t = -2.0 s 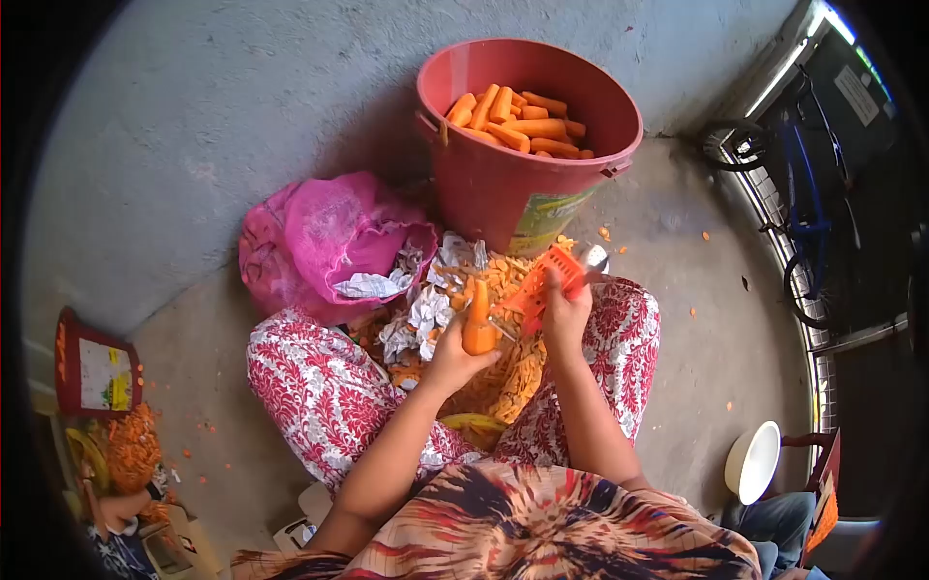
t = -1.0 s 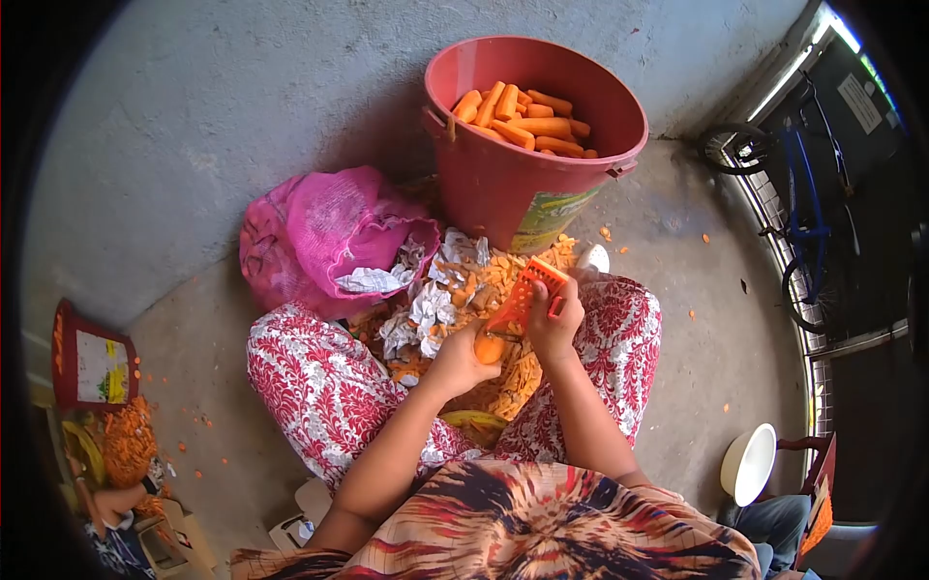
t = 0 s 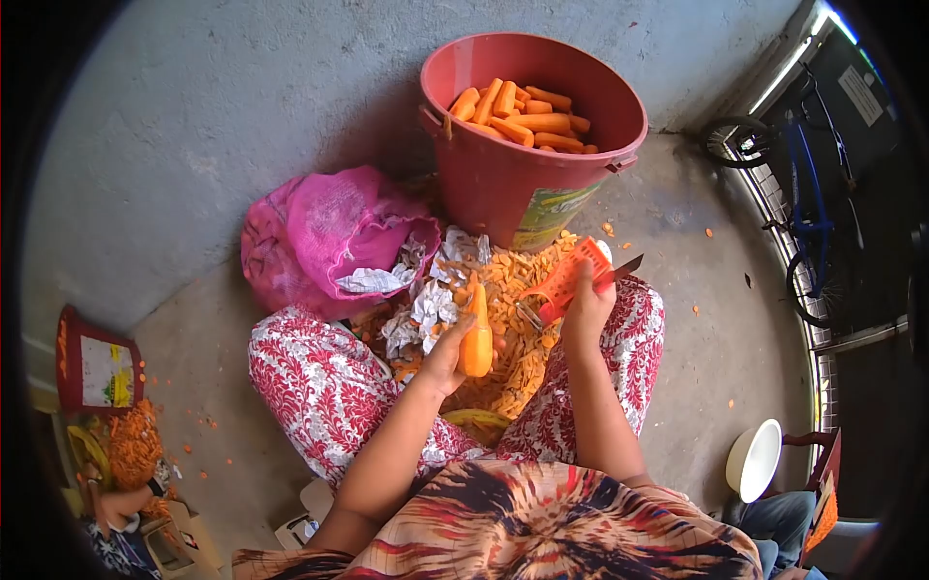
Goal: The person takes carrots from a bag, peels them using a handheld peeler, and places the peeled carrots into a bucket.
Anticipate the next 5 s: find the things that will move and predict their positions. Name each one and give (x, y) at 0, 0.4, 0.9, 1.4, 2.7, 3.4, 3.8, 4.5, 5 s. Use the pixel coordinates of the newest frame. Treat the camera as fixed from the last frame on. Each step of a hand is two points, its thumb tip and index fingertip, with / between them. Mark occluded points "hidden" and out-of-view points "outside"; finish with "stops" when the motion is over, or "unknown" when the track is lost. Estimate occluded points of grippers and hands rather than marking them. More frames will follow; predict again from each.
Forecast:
short tapered carrot: (476, 336) (471, 334) (477, 339) (476, 358) (474, 324) (500, 345) (471, 333) (466, 318) (464, 322)
orange plastic peeler: (563, 283) (567, 285) (564, 288) (516, 299) (487, 381) (516, 304) (517, 313) (505, 367) (497, 368)
small red-handled knife: (618, 271) (621, 274) (615, 273) (548, 298) hidden (531, 298) (524, 284) (491, 326) (489, 331)
left hand: (469, 314)/(492, 323) (459, 305)/(486, 314) (467, 310)/(491, 321) (472, 317)/(489, 323) (486, 342)/(482, 317) (505, 355)/(500, 322) (494, 342)/(483, 323) (494, 334)/(476, 313) (489, 334)/(476, 315)
right hand: (588, 261)/(582, 259) (593, 264)/(584, 262) (585, 264)/(579, 263) (534, 277)/(544, 292) (460, 356)/(454, 349) (517, 302)/(521, 301) (523, 300)/(533, 303) (491, 346)/(503, 343) (488, 342)/(500, 340)

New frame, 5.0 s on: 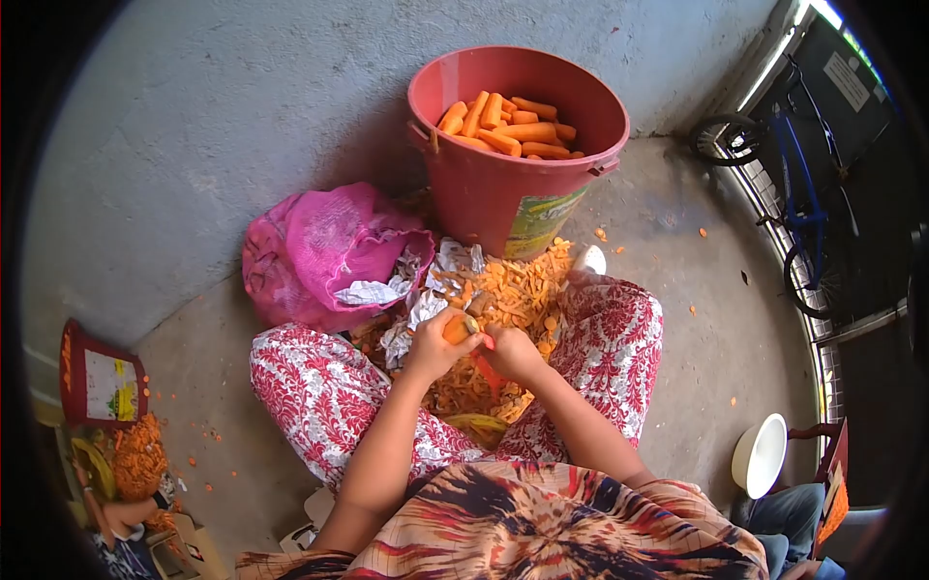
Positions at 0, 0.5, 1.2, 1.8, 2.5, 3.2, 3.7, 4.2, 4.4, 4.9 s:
short tapered carrot: (459, 329) (459, 335) (467, 353) (483, 342) (482, 346) (497, 63) (466, 95) stops
orange plastic peeler: (489, 371) (485, 373) (486, 375) (511, 303) (550, 285) (488, 372) (464, 361) (448, 353) stops
small red-handled knife: (480, 335) (479, 336) (516, 306) (550, 278) (573, 266) (500, 310) (452, 338) (441, 332) stops
left hand: (479, 337)/(466, 319) (477, 334)/(463, 328) (461, 323)/(479, 338) (495, 357)/(483, 320) (496, 358)/(481, 323) (468, 170)/(462, 162) (306, 232)/(305, 234) (296, 243)/(294, 246) (301, 255)/(293, 252) (303, 240)/(300, 234)
right hand: (480, 345)/(491, 344) (477, 349)/(485, 347) (480, 343)/(483, 342) (533, 270)/(529, 266) (567, 265)/(561, 270) (479, 351)/(483, 354) (456, 342)/(462, 342) (436, 337)/(450, 339) stops

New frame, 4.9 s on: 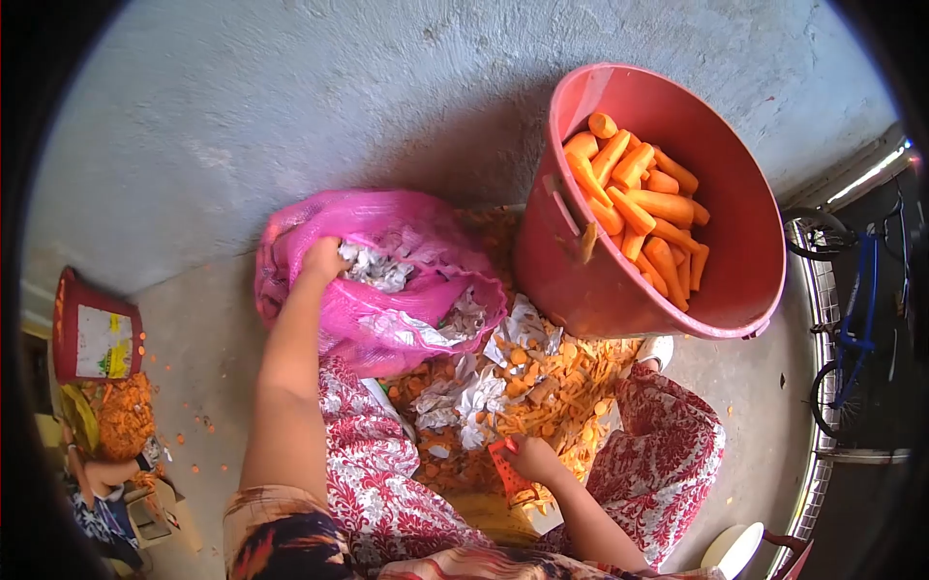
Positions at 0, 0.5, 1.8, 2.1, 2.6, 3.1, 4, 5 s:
long carrot: hidden (418, 359) (541, 555) (529, 550) (533, 551) (544, 541) stops
orange plastic peeler: (511, 470) (535, 479) (564, 545) (597, 498) (579, 529) (619, 488) (661, 453) (651, 465)
small red-handled knife: (505, 442) (542, 450) (615, 517) (649, 481) (644, 501) (661, 479) (703, 447) (709, 447)
pink mesh sack: (374, 278) (385, 324) stops
left hand: (344, 265)/(340, 254) (349, 330)/(365, 260) (551, 509)/(578, 505) (549, 517)/(565, 521) (547, 507)/(572, 511) (547, 517)/(562, 528) (557, 524)/(571, 538) (552, 518)/(572, 526)
right hand: (501, 452)/(515, 451) (537, 463)/(538, 457) (593, 520)/(585, 515) (636, 480)/(628, 473) (618, 505)/(605, 502) (657, 472)/(649, 475) (696, 441)/(684, 443) (691, 445)/(678, 441)

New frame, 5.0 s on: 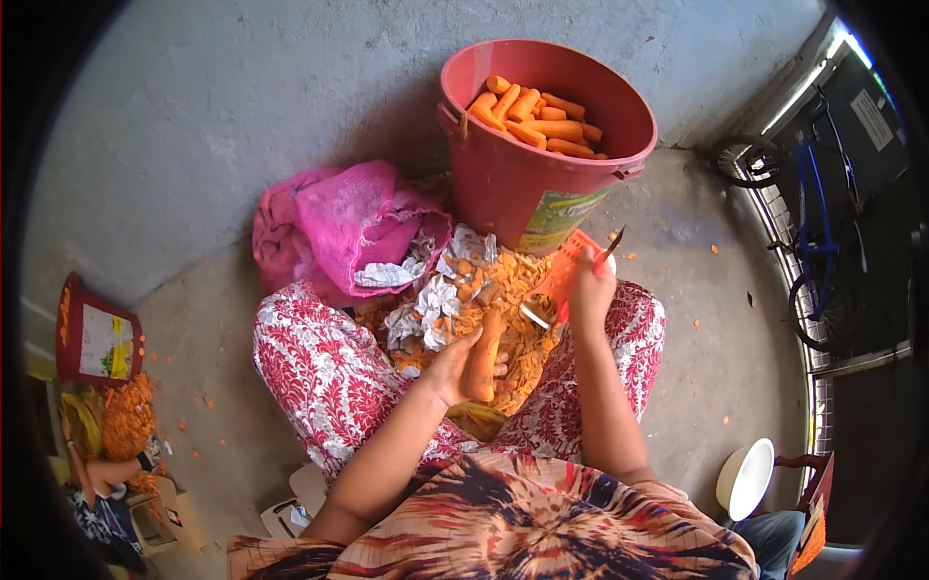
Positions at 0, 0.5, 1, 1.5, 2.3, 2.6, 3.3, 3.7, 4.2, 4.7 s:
long carrot: (483, 355) (461, 332) (440, 306) (465, 304) (468, 307) (468, 315) (443, 322) (474, 342) (479, 358) (468, 365)
orange plastic peeler: (562, 277) (509, 326) (498, 362) (480, 359) (490, 350) (495, 355) (513, 326) (516, 302) (517, 297) (495, 320)
small red-handled knife: (608, 251) (534, 294) (500, 326) (484, 317) (495, 312) (497, 313) (532, 294) (560, 271) (554, 279) (536, 294)
left hand: (479, 324)/(502, 336) (454, 308)/(474, 313) (440, 295)/(434, 284) (467, 321)/(455, 305) (468, 327)/(458, 305) (472, 330)/(465, 307) (424, 299)/(450, 296) (462, 322)/(483, 325) (478, 332)/(497, 340) (473, 321)/(495, 327)
right hand: (588, 248)/(577, 251) (522, 293)/(522, 303) (498, 338)/(503, 341) (488, 333)/(495, 337) (500, 323)/(500, 326) (498, 324)/(504, 326) (522, 297)/(515, 305) (539, 270)/(526, 273) (542, 274)/(543, 282) (515, 288)/(513, 301)

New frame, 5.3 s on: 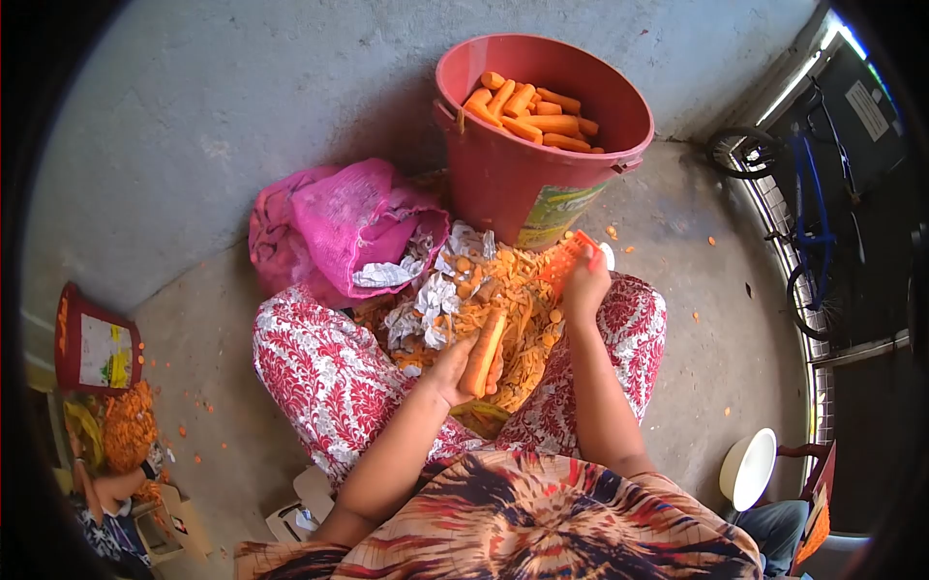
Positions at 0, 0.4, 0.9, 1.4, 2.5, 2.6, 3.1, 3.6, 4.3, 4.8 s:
orange plastic peeler: (562, 265) (489, 326) (554, 272) (492, 326) (494, 320) (515, 293) (494, 322) (546, 270) (522, 292) (535, 289)
small red-handled knife: (595, 254) (519, 297) (593, 253) (520, 297) (524, 299) (550, 282) (532, 295) (580, 260) (562, 278) (578, 266)
left hand: (483, 331)/(499, 352) (477, 326)/(497, 328) (477, 327)/(499, 344) (478, 323)/(497, 323) (476, 324)/(496, 327) (479, 330)/(500, 340) (474, 313)/(496, 314) (475, 329)/(494, 338) (481, 326)/(498, 350) (481, 322)/(502, 341)
right hand: (580, 249)/(575, 256) (502, 292)/(505, 306) (574, 252)/(567, 248) (504, 292)/(510, 307) (511, 288)/(520, 306) (539, 266)/(541, 281) (509, 291)/(516, 307) (570, 249)/(566, 261) (545, 267)/(542, 284) (557, 264)/(546, 260)

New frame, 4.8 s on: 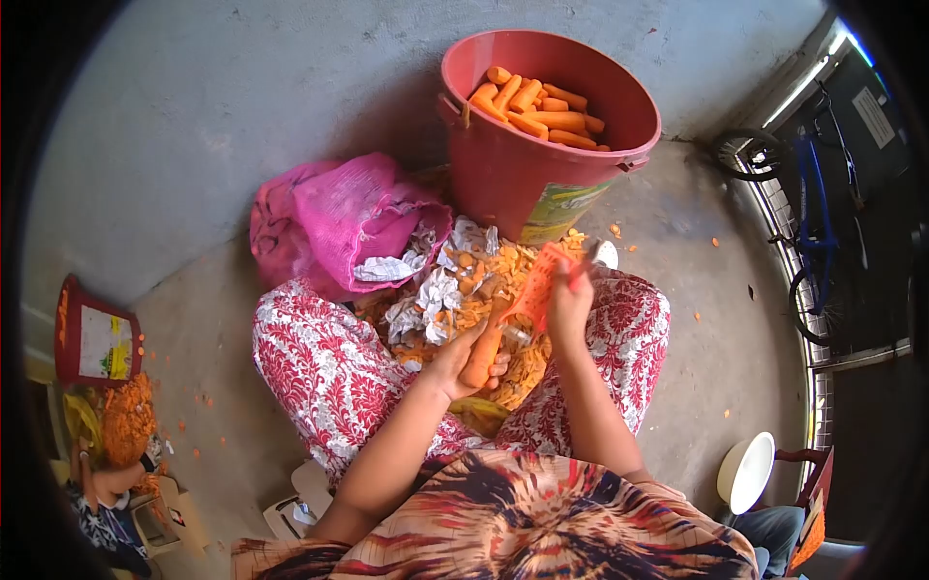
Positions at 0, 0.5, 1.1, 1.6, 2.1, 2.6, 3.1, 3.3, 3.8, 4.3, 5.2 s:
long carrot: (483, 348) (480, 360) (477, 358) (483, 342) (479, 355) (482, 340) (481, 356) (481, 355) (487, 347) (462, 331) (475, 332)
orange plastic peeler: (539, 287) (495, 320) (493, 318) (554, 274) (497, 318) (560, 277) (493, 324) (507, 306) (582, 269) (515, 330) (500, 371)
small red-handled knife: (582, 265) (528, 294) (528, 293) (596, 254) (534, 289) (608, 260) (527, 297) (547, 286) (620, 260) (507, 300) hidden
left hand: (483, 320)/(504, 339) (485, 319)/(503, 332) (477, 319)/(496, 322) (479, 323)/(499, 329) (477, 320)/(496, 322) (477, 324)/(494, 328) (476, 314)/(499, 316) (479, 319)/(500, 325) (488, 329)/(506, 340) (481, 328)/(476, 323) (493, 344)/(485, 338)
right hand: (561, 263)/(549, 258) (517, 284)/(515, 294) (508, 285)/(515, 304) (579, 251)/(572, 264) (512, 286)/(516, 303) (588, 256)/(579, 261) (508, 290)/(515, 307) (532, 277)/(535, 298) (607, 250)/(599, 255) (517, 304)/(524, 308) (490, 349)/(493, 346)

